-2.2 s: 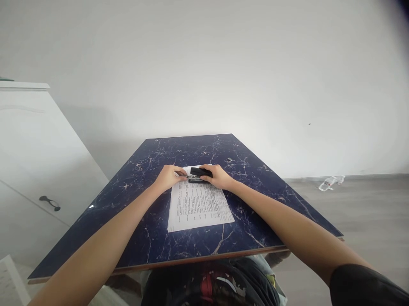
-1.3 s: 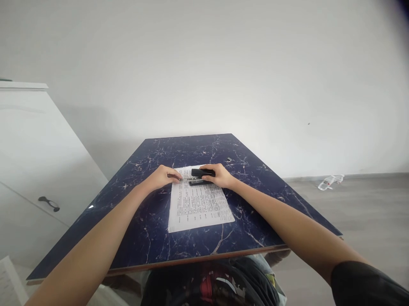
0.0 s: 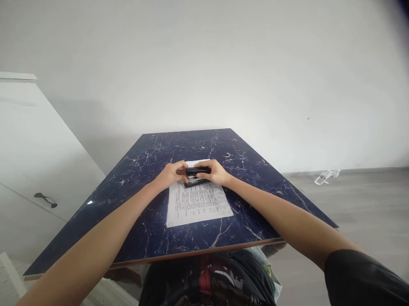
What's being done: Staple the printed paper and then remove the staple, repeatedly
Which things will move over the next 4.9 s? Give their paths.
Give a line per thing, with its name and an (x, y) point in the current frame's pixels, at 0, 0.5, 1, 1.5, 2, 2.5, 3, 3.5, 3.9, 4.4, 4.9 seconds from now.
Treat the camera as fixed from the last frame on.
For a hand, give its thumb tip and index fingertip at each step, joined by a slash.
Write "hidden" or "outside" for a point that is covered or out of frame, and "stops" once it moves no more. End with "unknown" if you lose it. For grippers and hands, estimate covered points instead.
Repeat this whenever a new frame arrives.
black stapler with orange button: (197, 175) (202, 165) (219, 157) (220, 166) (215, 176) (215, 173) (215, 174) (208, 178) (206, 180) (208, 179) (206, 165)
printed paper sheets: (197, 195) (198, 194) (196, 189) (178, 166) (173, 169) (173, 166) (174, 171) (175, 172) (174, 172) (174, 171) (182, 178)
left hand: (189, 179)/(187, 173) (184, 164)/(179, 163) (178, 170)/(175, 170) (157, 151)/(156, 149) (155, 152)/(153, 151) (153, 151)/(151, 150) (156, 153)/(154, 153) (158, 154)/(156, 152) (159, 154)/(156, 153) (158, 154)/(157, 154) (165, 167)/(156, 158)
right hand: (196, 176)/(192, 172) (201, 164)/(199, 159) (219, 157)/(219, 152) (218, 168)/(215, 163) (215, 177)/(210, 173) (213, 177)/(209, 173) (213, 178)/(209, 174) (198, 171)/(199, 173) (192, 175)/(193, 180) (202, 185)/(204, 181) (205, 169)/(203, 164)

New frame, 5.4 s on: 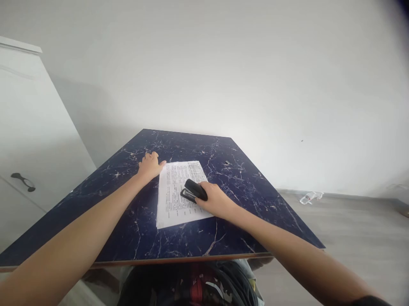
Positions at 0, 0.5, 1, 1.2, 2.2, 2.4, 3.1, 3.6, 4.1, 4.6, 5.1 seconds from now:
black stapler with orange button: (196, 193) (198, 200) (225, 208) (249, 209) (163, 194) (158, 194) (200, 197) (195, 180) (191, 175) (188, 177) (193, 175)
printed paper sheets: (183, 193) (184, 194) (211, 199) (231, 198) (148, 197) (142, 197) (188, 190) stops
left hand: (165, 161)/(158, 157) (162, 159)/(158, 159) (161, 159)/(158, 159) (162, 160)/(159, 159) (134, 145)/(137, 148) (130, 145)/(135, 146) (176, 188)/(183, 177) (176, 188)/(183, 174) (182, 184)/(183, 169) (184, 183)/(185, 174) (166, 151)/(176, 157)
right hand: (196, 200)/(198, 196) (196, 173)/(193, 175) (204, 187)/(200, 177) (222, 187)/(217, 177) (142, 169)/(149, 158) (139, 169)/(137, 161) (188, 167)/(185, 164) (195, 186)/(195, 182) (202, 171)/(192, 168) (204, 173)/(193, 168) (202, 175)/(194, 167)

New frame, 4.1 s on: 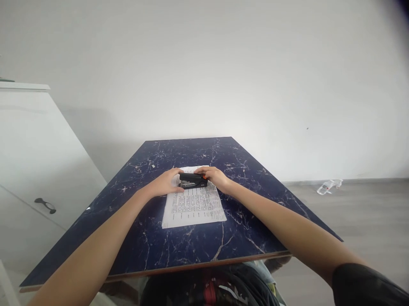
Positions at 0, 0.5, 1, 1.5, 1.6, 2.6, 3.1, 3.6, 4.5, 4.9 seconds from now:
black stapler with orange button: (193, 180) (190, 182) (195, 179) (198, 176) (202, 174) (192, 181) stops
small metal staple strip: hidden hidden hidden (172, 173) (170, 170) (216, 164) (232, 162) stops
small metal staple strip: (153, 166) (153, 166) (153, 166) (153, 166) (153, 166) (153, 166) hidden hidden (173, 171) hidden
left hand: (184, 190)/(185, 175) (186, 189)/(187, 179) (166, 160)/(176, 164) (172, 167)/(176, 165) (169, 166)/(172, 163) (186, 181)/(190, 178) (159, 169)/(159, 164) (155, 169)/(158, 170) (173, 169)/(178, 170) (171, 172)/(177, 172)
right hand: (203, 175)/(192, 173) (205, 177)/(193, 173) (203, 179)/(193, 172) (203, 173)/(195, 169) (203, 172)/(198, 166) (204, 170)/(197, 172) (234, 161)/(234, 162) (238, 155)/(235, 157) stops

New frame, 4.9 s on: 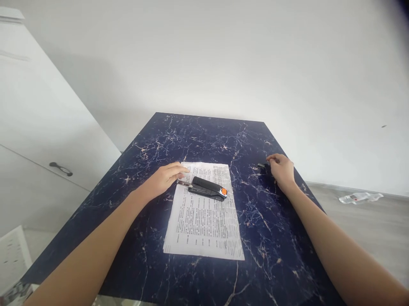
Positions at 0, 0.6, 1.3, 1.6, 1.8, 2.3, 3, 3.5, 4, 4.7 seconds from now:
left hand: (183, 175)/(190, 174) (190, 183)/(188, 185) (188, 187)/(191, 187) (187, 187)/(192, 189) (188, 185)/(191, 188) (187, 175)/(189, 169) (189, 187)/(194, 184) (189, 187)/(192, 184) (184, 188)/(190, 183) (180, 190)/(188, 186)
right hand: (272, 161)/(266, 160) (270, 161)/(265, 161) (269, 162)/(264, 162) (268, 163)/(263, 163) (268, 163)/(262, 164) (268, 163)/(262, 164) (268, 163)/(262, 164) (268, 163)/(262, 164) (271, 160)/(265, 160) (213, 197)/(207, 183)

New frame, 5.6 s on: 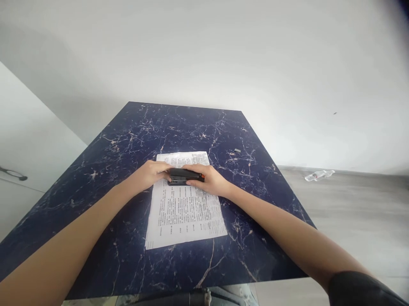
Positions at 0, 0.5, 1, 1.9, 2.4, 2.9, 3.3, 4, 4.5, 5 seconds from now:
black stapler with orange button: (185, 177) (188, 177) (188, 177) (191, 176) (191, 177) (190, 176) (191, 176) (211, 168) (209, 177) (204, 178)
printed paper sheets: (184, 198) (184, 198) (184, 198) (186, 195) (185, 196) (186, 197) (185, 197) (154, 165) (160, 171) (158, 174)
left hand: (170, 173)/(174, 177) (167, 177)/(170, 173) (172, 172)/(174, 170) (164, 169)/(168, 162) (160, 175)/(164, 168) (161, 170)/(161, 170) (166, 173)/(170, 169) (134, 145)/(136, 144) (142, 152)/(137, 144) (184, 198)/(195, 178)
right hand: (188, 183)/(180, 170) (189, 182)/(184, 172) (189, 183)/(184, 172) (191, 180)/(188, 171) (192, 181)/(189, 172) (192, 180)/(189, 171) (191, 181)/(189, 172) (209, 171)/(209, 165) (207, 183)/(204, 175) (197, 177)/(201, 181)

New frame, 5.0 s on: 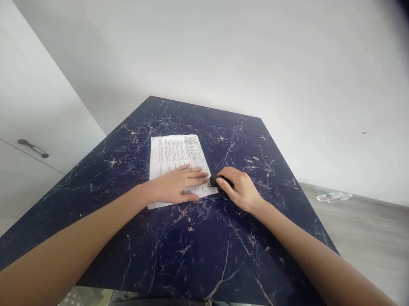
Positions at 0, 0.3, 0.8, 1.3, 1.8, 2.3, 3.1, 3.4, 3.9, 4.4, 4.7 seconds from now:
black stapler with orange button: (222, 182) (221, 187) (219, 192) (217, 193) (218, 191) (252, 186) (213, 174) (213, 175) (211, 175) (215, 170) (215, 172)
printed paper sheets: (178, 168) (178, 168) (178, 168) (178, 168) (178, 168) (178, 168) (195, 188) stops
left hand: (200, 199)/(213, 181) (199, 202)/(215, 186) (201, 206)/(217, 189) (202, 205)/(216, 191) (202, 206)/(215, 191) (203, 211)/(218, 192) (190, 158)/(197, 160) (184, 153)/(192, 156) (180, 151)/(191, 156) (190, 160)/(196, 158) (190, 157)/(189, 151)
right hand: (217, 179)/(219, 185) (215, 177)/(224, 192) (214, 183)/(215, 195) (214, 185)/(213, 193) (208, 187)/(210, 191) (251, 190)/(250, 186) (221, 175)/(212, 163) (231, 176)/(214, 165) (217, 179)/(210, 169) (225, 179)/(209, 172) (217, 177)/(215, 171)

